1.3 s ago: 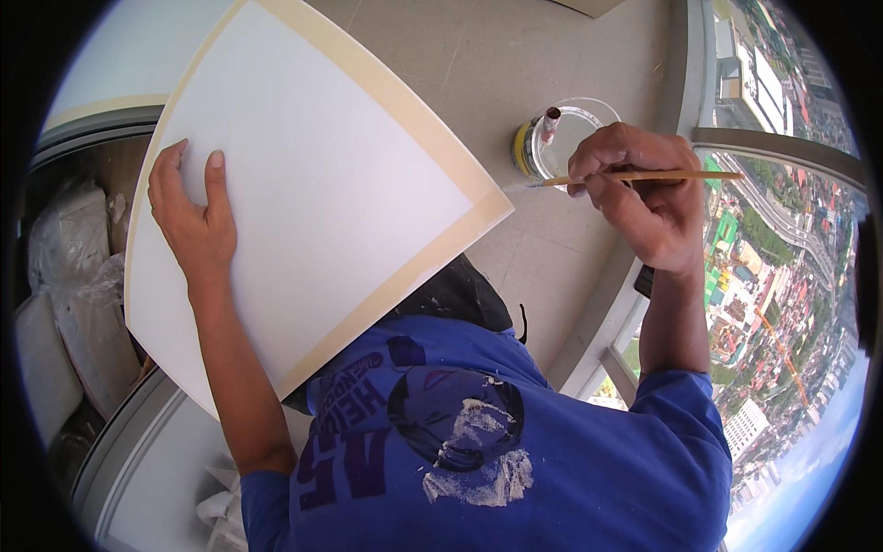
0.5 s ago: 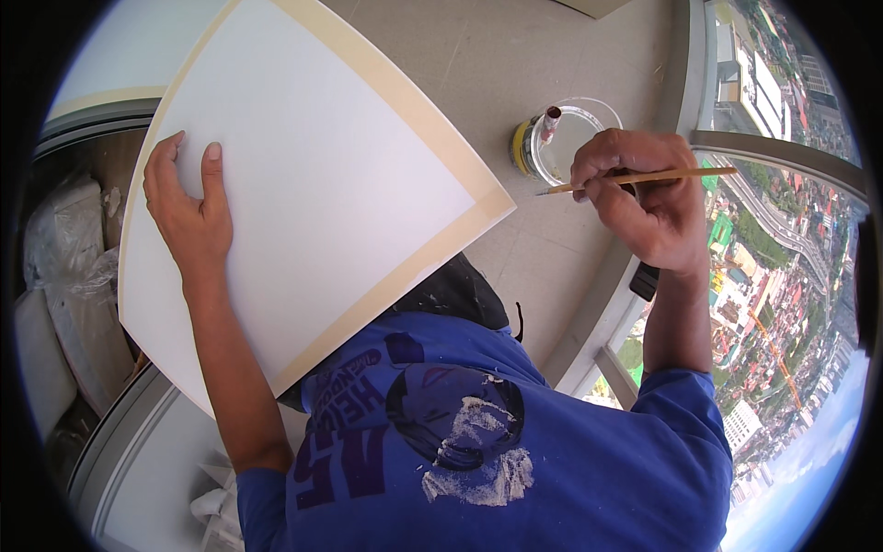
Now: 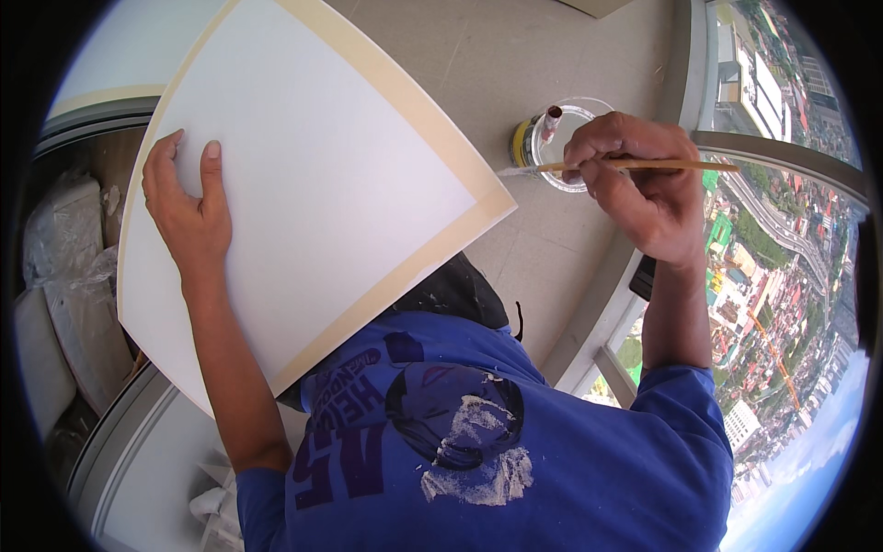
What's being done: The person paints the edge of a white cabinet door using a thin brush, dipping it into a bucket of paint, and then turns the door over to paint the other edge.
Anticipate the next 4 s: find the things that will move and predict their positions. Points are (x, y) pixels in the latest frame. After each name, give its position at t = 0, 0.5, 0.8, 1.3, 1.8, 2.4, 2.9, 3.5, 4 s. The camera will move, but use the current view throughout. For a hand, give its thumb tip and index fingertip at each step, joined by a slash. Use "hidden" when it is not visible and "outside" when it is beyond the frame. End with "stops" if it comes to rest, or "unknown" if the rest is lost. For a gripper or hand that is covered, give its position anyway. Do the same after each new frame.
thin wooden paintbrush: (618, 164) (632, 189) (615, 163) (629, 194) (634, 197) (632, 196) (636, 190) (614, 150) (609, 140)
right hand: (603, 171)/(584, 170) (615, 200)/(597, 194) (591, 175)/(577, 174) (612, 202)/(593, 198) (615, 206)/(597, 200) (612, 204)/(592, 196) (607, 197)/(590, 190) (588, 157)/(568, 152) (583, 149)/(566, 145)

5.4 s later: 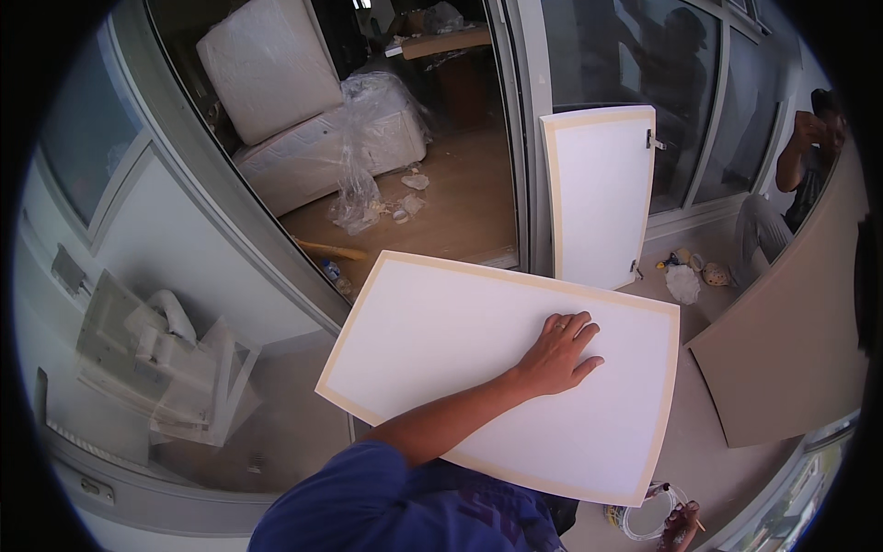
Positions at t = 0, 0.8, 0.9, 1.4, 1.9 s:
thin wooden paintbrush: (684, 512) (646, 498) (644, 498) (642, 499) (665, 517)
white cabinet door with taped edges: (508, 370) (567, 395) (564, 395) (572, 395) (565, 396)
left hand: (594, 360)/(590, 330) (577, 346)/(576, 318) stops
right hand: (689, 506)/(687, 508) (642, 495)/(641, 490) (641, 495)/(640, 490) (639, 494)/(638, 494) (664, 514)/(662, 510)

